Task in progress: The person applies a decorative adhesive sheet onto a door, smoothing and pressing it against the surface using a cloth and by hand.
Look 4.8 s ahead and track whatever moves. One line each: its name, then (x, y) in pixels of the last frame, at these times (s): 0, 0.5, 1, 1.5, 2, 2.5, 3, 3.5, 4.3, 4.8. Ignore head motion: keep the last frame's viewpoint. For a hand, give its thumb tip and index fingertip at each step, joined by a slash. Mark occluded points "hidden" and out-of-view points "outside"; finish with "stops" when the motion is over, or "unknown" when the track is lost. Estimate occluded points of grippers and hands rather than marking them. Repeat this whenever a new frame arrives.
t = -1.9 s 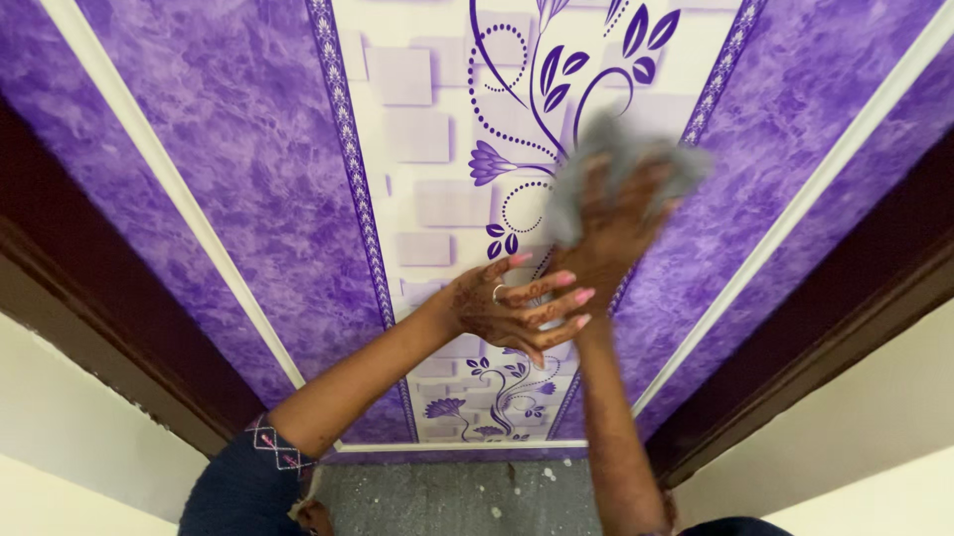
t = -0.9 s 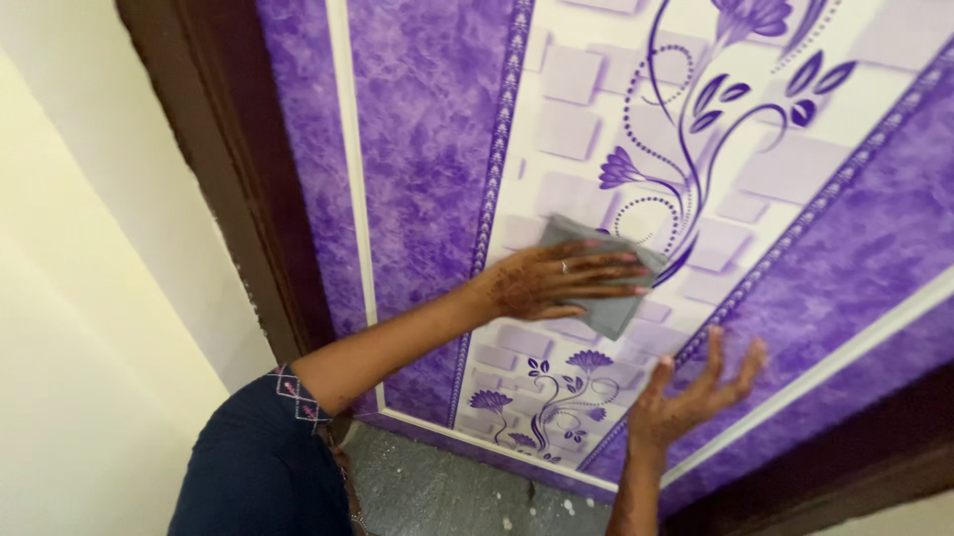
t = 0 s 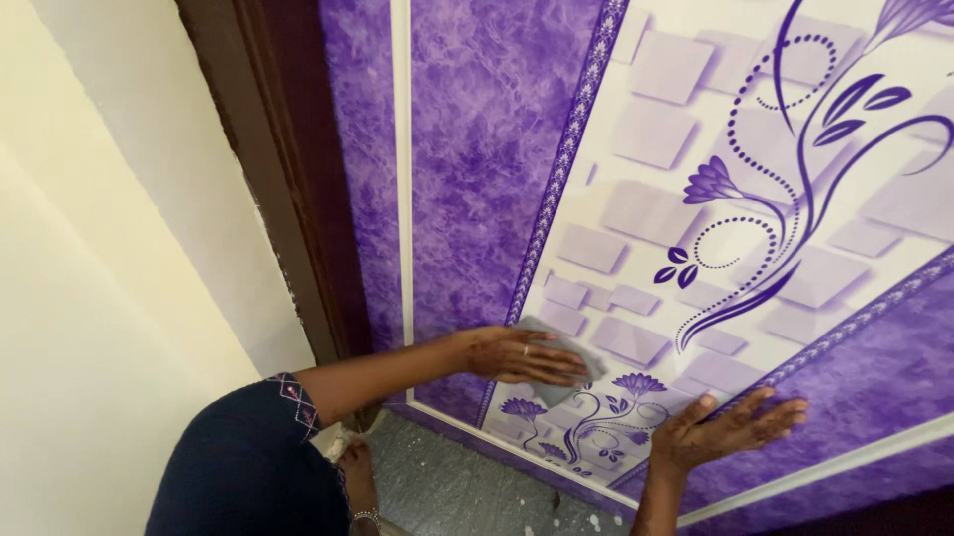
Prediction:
gray cloth: (555, 362) (563, 317) (533, 232) (487, 218) (503, 270) (498, 268) (499, 268) (498, 269) (414, 306) (522, 358)
left hand: (536, 383)/(580, 377) (566, 343)/(599, 326) (561, 279)/(580, 245) (516, 258)/(529, 218) (529, 315)/(554, 307) (520, 313)/(541, 295) (521, 315)/(546, 296) (519, 314)/(548, 294) (419, 321)/(442, 299) (505, 379)/(535, 329)
right hand: (712, 397)/(772, 390) (711, 402)/(768, 395) (705, 409)/(760, 401) (707, 405)/(763, 397) (707, 406)/(762, 397) (708, 406)/(760, 396) (707, 405)/(761, 396) (709, 405)/(763, 395) (698, 397)/(751, 388) (510, 389)/(544, 365)

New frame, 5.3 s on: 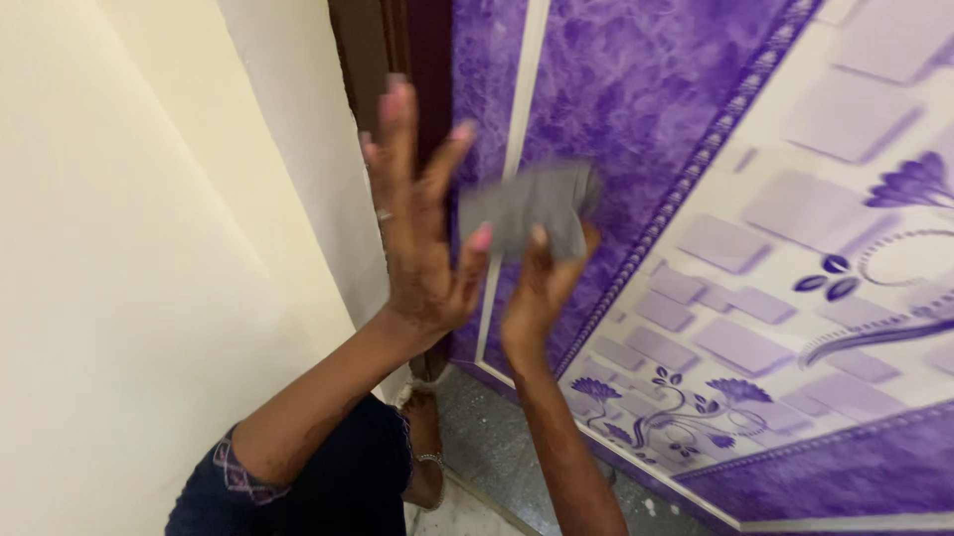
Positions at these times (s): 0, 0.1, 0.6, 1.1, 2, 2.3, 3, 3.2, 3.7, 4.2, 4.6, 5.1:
gray cloth: (529, 208) (494, 120) (427, 338) (513, 279) (509, 400) (524, 411) (561, 441) (581, 428) (624, 399) (745, 444) (914, 508) hidden
left hand: (494, 227)/(473, 145) (439, 231)/(398, 144) (426, 245)/(394, 178) (483, 291)/(474, 225) (531, 315)/(536, 233) (539, 313)/(542, 227) (604, 362)/(626, 286) (604, 365)/(630, 284) (609, 363)/(629, 296) (606, 438)/(612, 363) outside (530, 499)/(548, 460)
right hand: (534, 237)/(549, 214) (452, 169)/(480, 151) (400, 360)/(404, 342) (501, 299)/(525, 285) (536, 400)/(519, 378) (715, 305)/(719, 275) (598, 432)/(583, 416) (714, 402)/(712, 369) (604, 417)/(597, 393) (642, 460)/(614, 429) outside (812, 435)/(860, 426)

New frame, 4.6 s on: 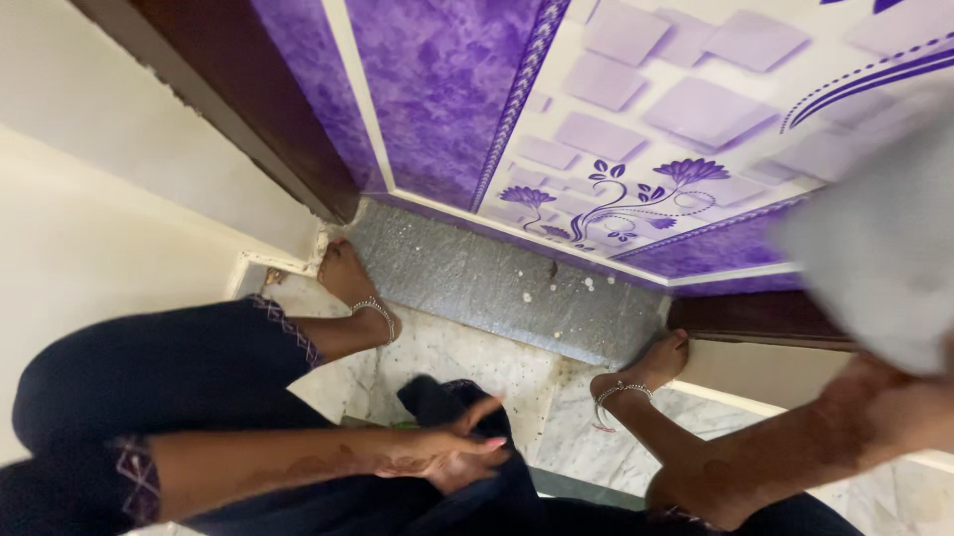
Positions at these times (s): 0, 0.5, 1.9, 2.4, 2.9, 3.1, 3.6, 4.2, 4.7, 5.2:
gray cloth: (879, 246) hidden (868, 231) (756, 273) (880, 276) (668, 298) outside (682, 321) (535, 252) (516, 250)
left hand: (483, 451)/(485, 429) (469, 329)/(484, 283) (683, 167)/(767, 147) (687, 181)/(772, 149) (672, 189)/(758, 154) (674, 182)/(757, 151) (675, 177)/(754, 139) (701, 177)/(792, 154) (677, 205)/(768, 154) (557, 211)/(583, 162)
right hand: (769, 317)/(795, 301) (787, 190)/(851, 168) (736, 206)/(803, 211) (739, 275)/(740, 241) (772, 249)/(835, 265) (659, 285)/(678, 294) outside (683, 284)/(686, 292) (611, 257)/(558, 236) (577, 225)/(542, 206)

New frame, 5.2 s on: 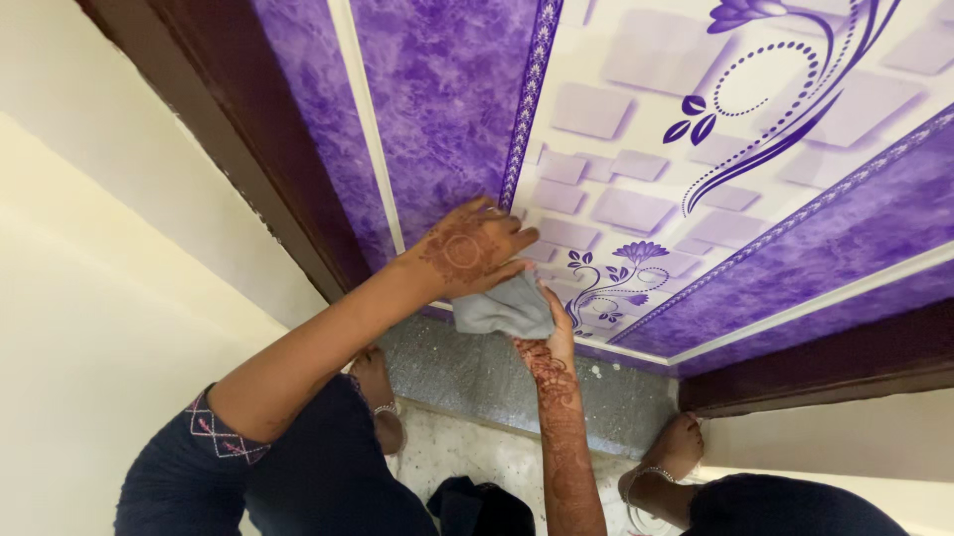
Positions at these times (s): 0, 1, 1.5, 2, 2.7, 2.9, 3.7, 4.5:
gray cloth: (502, 308) (521, 286) (520, 314) (521, 319) (526, 297) (539, 311) (602, 324) (607, 326)
left hand: (525, 269)/(538, 234) (529, 272)/(524, 243) (544, 307)/(550, 277) (532, 320)/(552, 288) (545, 295)/(536, 268) (534, 288)/(525, 258) (510, 293)/(507, 298) (532, 314)/(556, 295)
right hand: (549, 287)/(520, 277) (548, 307)/(563, 281) (549, 303)/(574, 278) (567, 302)/(571, 294) (501, 323)/(534, 310) (561, 314)/(573, 310) (694, 335)/(717, 314) (687, 319)/(702, 319)

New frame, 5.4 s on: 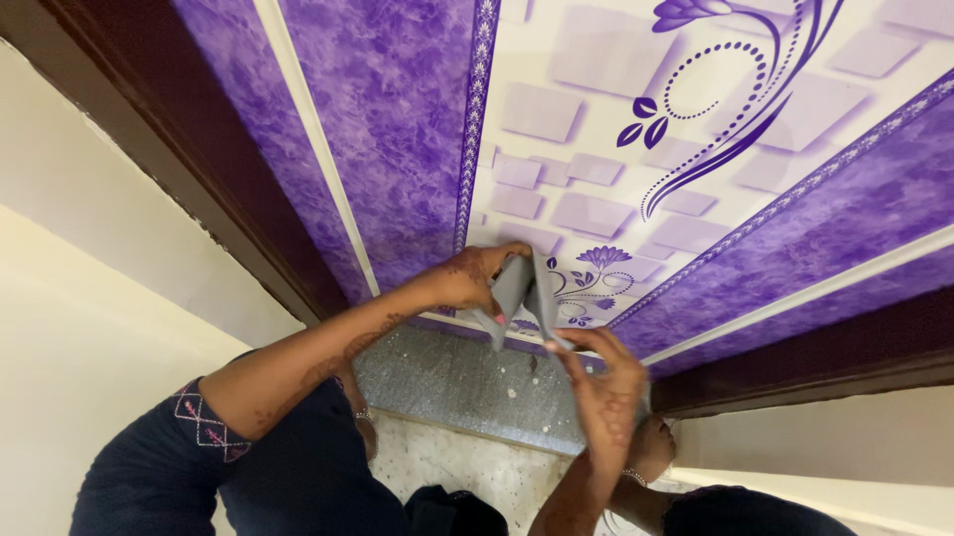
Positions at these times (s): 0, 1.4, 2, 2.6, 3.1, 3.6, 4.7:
gray cloth: (526, 295) (522, 303) (523, 344) (599, 240) outside outside (711, 7)
left hand: (498, 323)/(531, 254) (509, 325)/(508, 268) (484, 354)/(549, 293) (555, 211)/(663, 194) outside outside unknown
right hand: (557, 343)/(562, 330) (510, 348)/(528, 327) (554, 324)/(599, 281) (642, 262)/(670, 223) outside outside (606, 56)/outside

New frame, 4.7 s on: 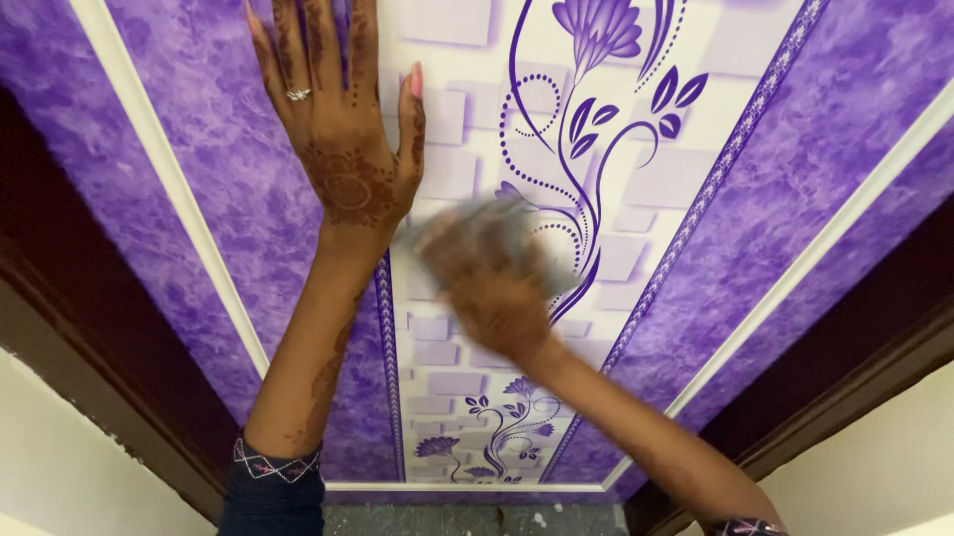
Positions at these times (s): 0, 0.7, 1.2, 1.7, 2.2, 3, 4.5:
gray cloth: (499, 253) (737, 114) (519, 287) (523, 179) (532, 151) (284, 250) (230, 370)
left hand: (415, 68)/outside (434, 144)/(428, 54) (450, 237)/(464, 219) (480, 300)/(480, 276) (447, 380)/(456, 354) (388, 420)/(389, 383) (216, 390)/(138, 341)
right hand: (451, 287)/(443, 235) (650, 150)/(702, 77) (497, 305)/(461, 290) (477, 220)/(486, 152) (479, 175)/(503, 105) (235, 277)/(227, 221) (192, 430)/(177, 392)

